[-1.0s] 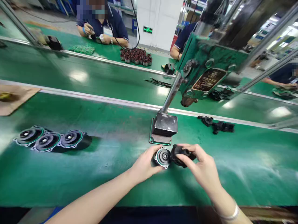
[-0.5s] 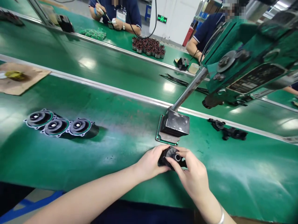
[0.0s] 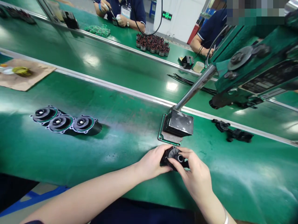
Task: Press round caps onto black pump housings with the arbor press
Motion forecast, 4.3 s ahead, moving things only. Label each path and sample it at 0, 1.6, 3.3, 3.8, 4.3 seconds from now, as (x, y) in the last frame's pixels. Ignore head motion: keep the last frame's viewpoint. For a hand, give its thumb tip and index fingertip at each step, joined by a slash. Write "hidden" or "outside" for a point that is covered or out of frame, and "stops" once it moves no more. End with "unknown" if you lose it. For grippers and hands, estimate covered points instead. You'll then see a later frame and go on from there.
black pump housing: (166, 159) (191, 121) stops
round black cap with spout: (176, 157) (200, 113) (200, 112) (199, 112) (200, 115)
left hand: (172, 170)/(173, 146) (198, 129)/(199, 108) (200, 130)/(197, 107) (198, 128)/(196, 106) (198, 131)/(196, 109)

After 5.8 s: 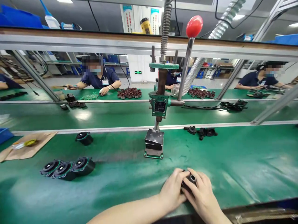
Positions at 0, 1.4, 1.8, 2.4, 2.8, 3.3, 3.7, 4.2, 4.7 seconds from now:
black pump housing: (185, 185) hidden hidden hidden (246, 147) (246, 147) hidden hidden hidden
round black cap with spout: (189, 179) hidden hidden hidden (240, 144) hidden hidden hidden hidden
black pump housing: (84, 138) (84, 138) (84, 138) (113, 164) (157, 171) (151, 173) (152, 174) (153, 175) (152, 139)
round black cap with spout: (191, 130) hidden hidden (179, 171) (175, 159) (153, 165) (153, 166) (156, 169) (154, 130)

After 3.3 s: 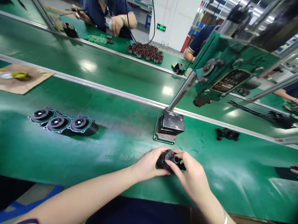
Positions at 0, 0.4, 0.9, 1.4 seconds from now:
black pump housing: (162, 161) (162, 162) (164, 165) (181, 127)
round black cap with spout: (172, 159) (171, 159) (174, 164) (195, 119)
left hand: (170, 176)/(169, 150) (170, 177)/(169, 150) (169, 176)/(175, 157) (186, 132)/(186, 112)

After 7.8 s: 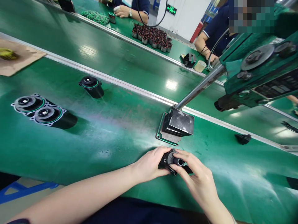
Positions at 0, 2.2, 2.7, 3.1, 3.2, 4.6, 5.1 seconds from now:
black pump housing: (166, 161) (220, 138) (235, 144) outside outside (265, 168) hidden
round black cap with spout: (176, 161) (216, 123) (220, 126) (220, 183) (215, 190) (285, 172) hidden
left hand: (170, 173)/(173, 151) (198, 130)/(197, 109) (199, 133)/(199, 110) (188, 168)/(195, 149) (186, 172)/(193, 155) (176, 184)/(192, 163) (115, 106)/(124, 82)

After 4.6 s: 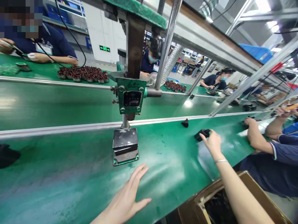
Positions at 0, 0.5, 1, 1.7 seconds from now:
black pump housing: (8, 156) (8, 156) (80, 189) (134, 182)
round black cap with spout: (185, 123) hidden hidden (138, 177)
left hand: (146, 200)/(148, 169) (34, 166)/(40, 135) (84, 207)/(86, 168) (137, 198)/(129, 169)

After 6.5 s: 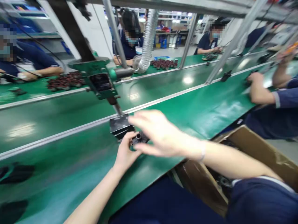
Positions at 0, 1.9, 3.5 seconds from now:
black pump housing: (136, 144) (254, 89) (254, 89)
round black cap with spout: (139, 138) (259, 85) (259, 85)
handful of black caps: hidden (223, 177) (216, 182)
left hand: (143, 145)/(136, 135) (221, 180)/(219, 157) (220, 190)/(219, 172)
right hand: (138, 139)/(131, 114) (232, 173)/(226, 182) (223, 172)/(213, 174)

